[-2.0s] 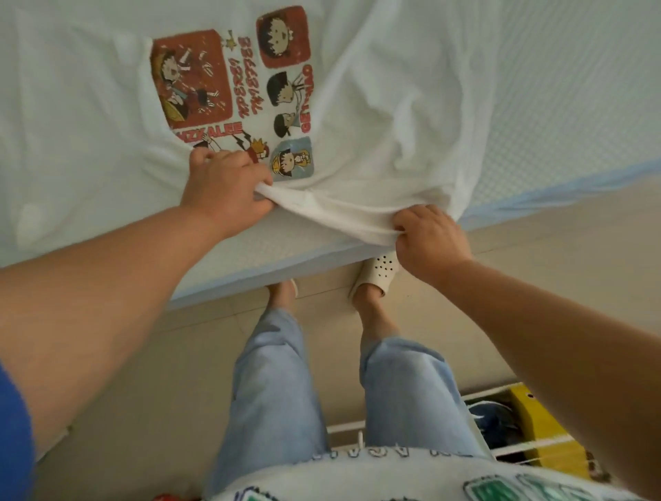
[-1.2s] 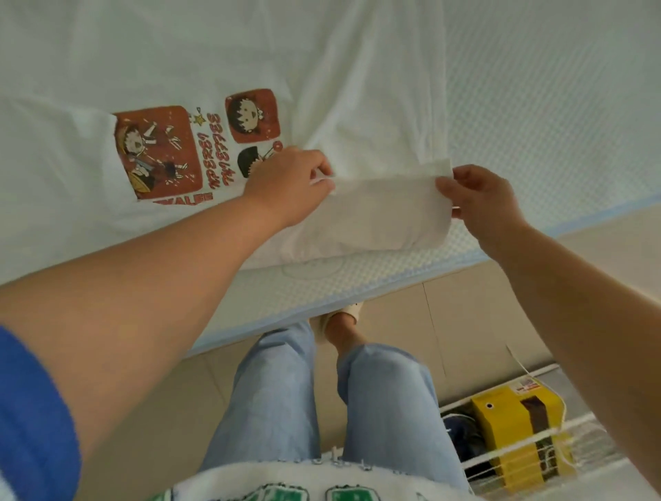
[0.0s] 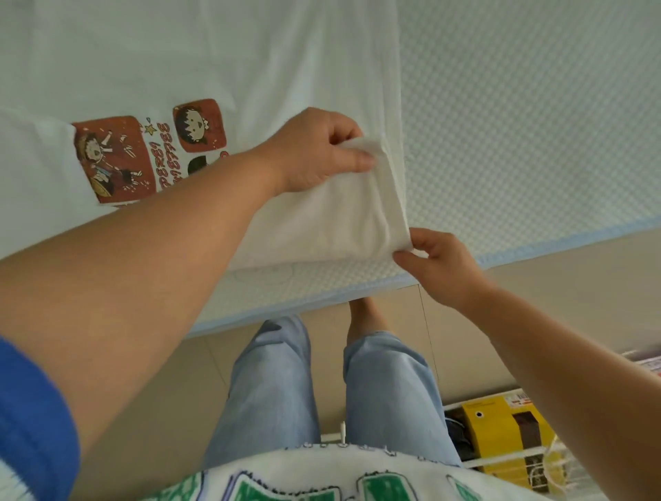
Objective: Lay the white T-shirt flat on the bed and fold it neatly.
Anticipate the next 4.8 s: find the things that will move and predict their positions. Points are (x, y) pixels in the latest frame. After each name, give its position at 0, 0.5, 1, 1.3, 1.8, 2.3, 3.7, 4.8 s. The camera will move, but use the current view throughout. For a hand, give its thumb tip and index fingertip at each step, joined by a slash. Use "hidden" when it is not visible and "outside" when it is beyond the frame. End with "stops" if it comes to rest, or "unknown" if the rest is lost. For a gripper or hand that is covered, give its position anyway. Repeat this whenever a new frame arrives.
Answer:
white T-shirt with cartoon print: (155, 124) (174, 134) (165, 143) (161, 146) (157, 148) (161, 154) (177, 153) (186, 166)
left hand: (376, 160)/(347, 167) (414, 182)/(406, 180) (198, 197)/(199, 191) (161, 212)/(139, 211) (156, 228)/(143, 205) (161, 256)/(160, 269) (251, 188)/(236, 151) (270, 201)/(238, 155)
right hand: (392, 251)/(382, 250) (415, 267)/(427, 278) (357, 191)/(364, 170) (367, 192)/(375, 187) (383, 201)/(412, 170) (402, 246)/(404, 241) (425, 251)/(433, 248) (437, 264)/(426, 254)

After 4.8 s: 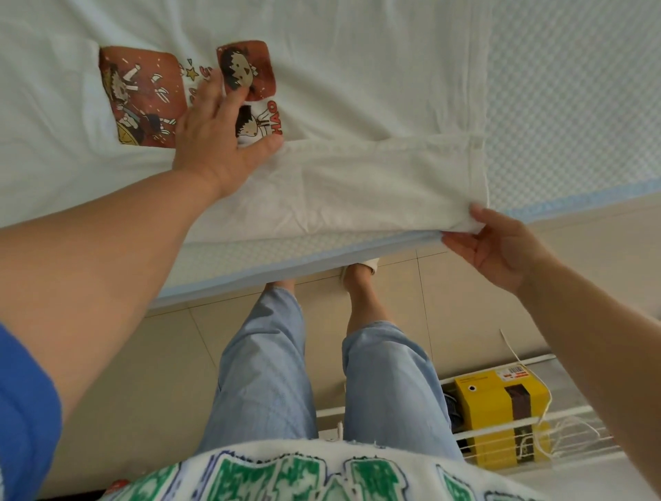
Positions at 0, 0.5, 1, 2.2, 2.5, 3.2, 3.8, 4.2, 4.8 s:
white T-shirt with cartoon print: (181, 77) (181, 67) (194, 30) (318, 41) (286, 11) (222, 16) (200, 23) outside (197, 76)
left hand: (279, 134)/(241, 79) (276, 128)/(244, 78) (359, 15)/outside outside outside outside outside outside (115, 26)/(124, 34)
right hand: (467, 212)/(452, 204) (456, 206)/(463, 210) (445, 195)/(452, 182) (491, 181)/(515, 175) (510, 49)/(533, 43) outside outside outside outside

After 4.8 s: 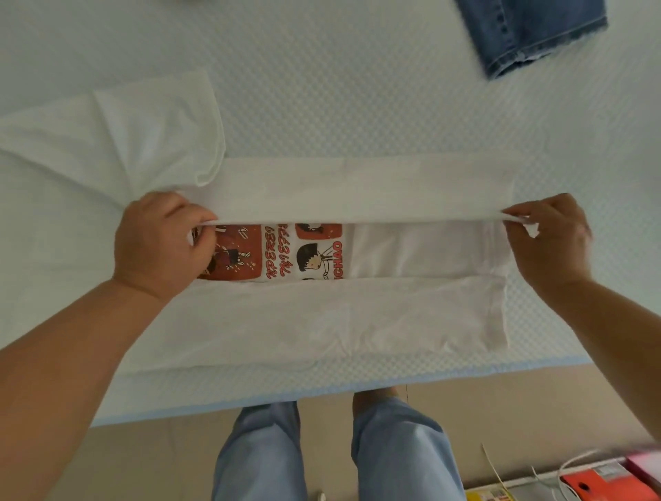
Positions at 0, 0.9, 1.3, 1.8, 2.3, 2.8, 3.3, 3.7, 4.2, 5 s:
white T-shirt with cartoon print: (258, 253) (287, 281) (283, 308) (238, 277) (207, 278) (192, 278) (172, 308) (188, 286) (221, 277) (208, 287)
left hand: (204, 217)/(206, 216) (321, 234)/(295, 174) (286, 258)/(285, 226) (100, 281)/(76, 257) (60, 215)/(48, 215) (77, 350)/(81, 340) (0, 348)/(48, 341) (32, 320)/(48, 332) (60, 303)/(56, 285) (62, 348)/(52, 333)
right hand: (505, 221)/(503, 213) (426, 211)/(464, 159) (387, 233)/(406, 191) (186, 190)/(227, 189) (196, 177)/(224, 146) (125, 266)/(118, 229) (111, 263)/(96, 252) (150, 369)/(158, 349) (176, 297)/(181, 276) (175, 306)/(178, 311)

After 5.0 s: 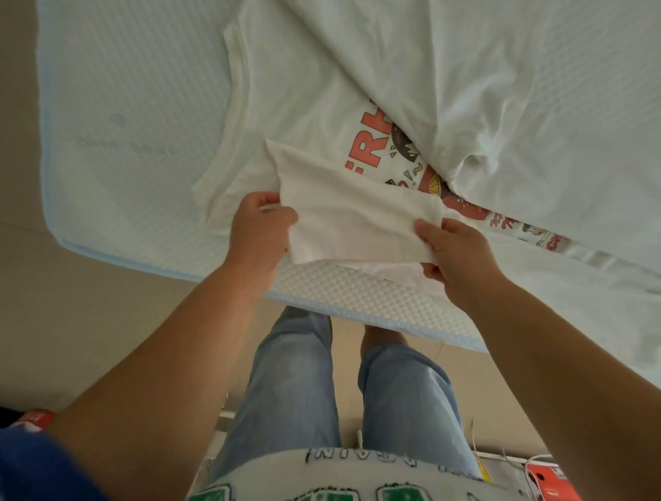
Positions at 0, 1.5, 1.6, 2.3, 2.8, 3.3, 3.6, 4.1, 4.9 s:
white T-shirt with cartoon print: (491, 217) (542, 176) (512, 201) (498, 212) (484, 209) (524, 203) (533, 200) (532, 212) (530, 175)
left hand: (294, 216)/(286, 198) (318, 127)/(322, 138) (265, 94)/(294, 126) (303, 202)/(303, 204) (282, 89)/(270, 115) (331, 88)/(311, 81) (320, 81)/(306, 86) (312, 39)/(305, 59) (325, 74)/(309, 64)
right hand: (415, 219)/(413, 225) (428, 103)/(447, 112) (366, 217)/(351, 204) (391, 202)/(388, 201) (408, 56)/(428, 24) (436, 130)/(456, 127) (461, 116)/(477, 118) (448, 139)/(459, 125) (426, 148)/(437, 138)

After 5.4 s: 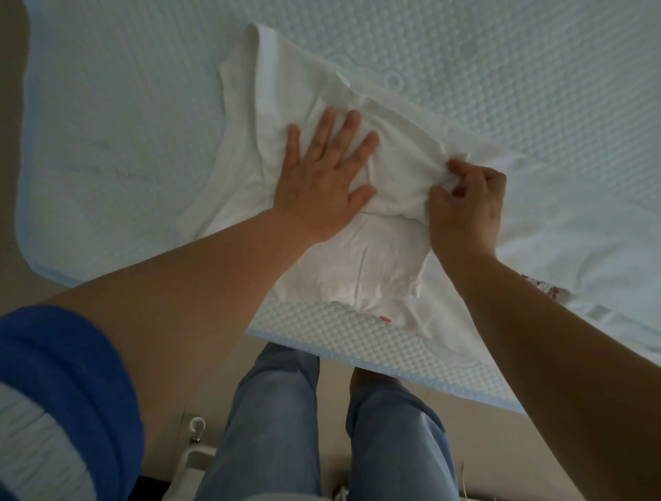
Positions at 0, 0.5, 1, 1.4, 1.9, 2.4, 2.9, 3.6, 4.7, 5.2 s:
white T-shirt with cartoon print: (516, 263) (490, 282) (433, 285) (392, 289) (385, 304) (374, 283) (391, 265) (404, 240) (441, 269) (459, 270)
left hand: (373, 188)/(371, 131) (200, 260)/(183, 246) (192, 258)/(186, 273) (177, 263)/(162, 263) (184, 251)/(166, 242) (176, 260)/(168, 276) (178, 266)/(165, 265) (242, 207)/(238, 218) (280, 230)/(281, 184) (368, 275)/(379, 218)
right hand: (440, 185)/(451, 160) (314, 302)/(313, 275) (306, 296)/(305, 285) (233, 258)/(248, 249) (234, 186)/(230, 165) (219, 164)/(226, 161) (220, 88)/(208, 48) (267, 214)/(274, 178) (302, 252)/(329, 191) (463, 320)/(500, 284)

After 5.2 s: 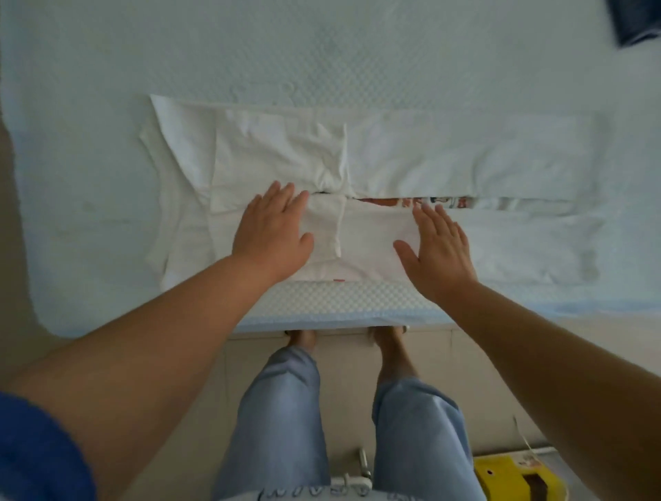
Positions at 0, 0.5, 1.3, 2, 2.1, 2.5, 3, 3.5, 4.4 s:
white T-shirt with cartoon print: (382, 201) (392, 176) (406, 193) (433, 198) (432, 199) (423, 197) (430, 199) (422, 197) (418, 197)
left hand: (312, 227)/(305, 183) (416, 214)/(407, 197) (475, 209)/(467, 197) (496, 204)/(488, 185) (490, 204)/(485, 186) (487, 199)/(480, 175) (498, 205)/(479, 176) (492, 208)/(481, 174) (508, 189)/(503, 169)
right hand: (398, 236)/(418, 201) (555, 233)/(564, 210) (577, 233)/(575, 237) (609, 220)/(606, 222) (608, 218)/(608, 222) (610, 231)/(601, 231) (601, 212)/(611, 216) (614, 202)/(618, 211) (604, 196)/(613, 190)

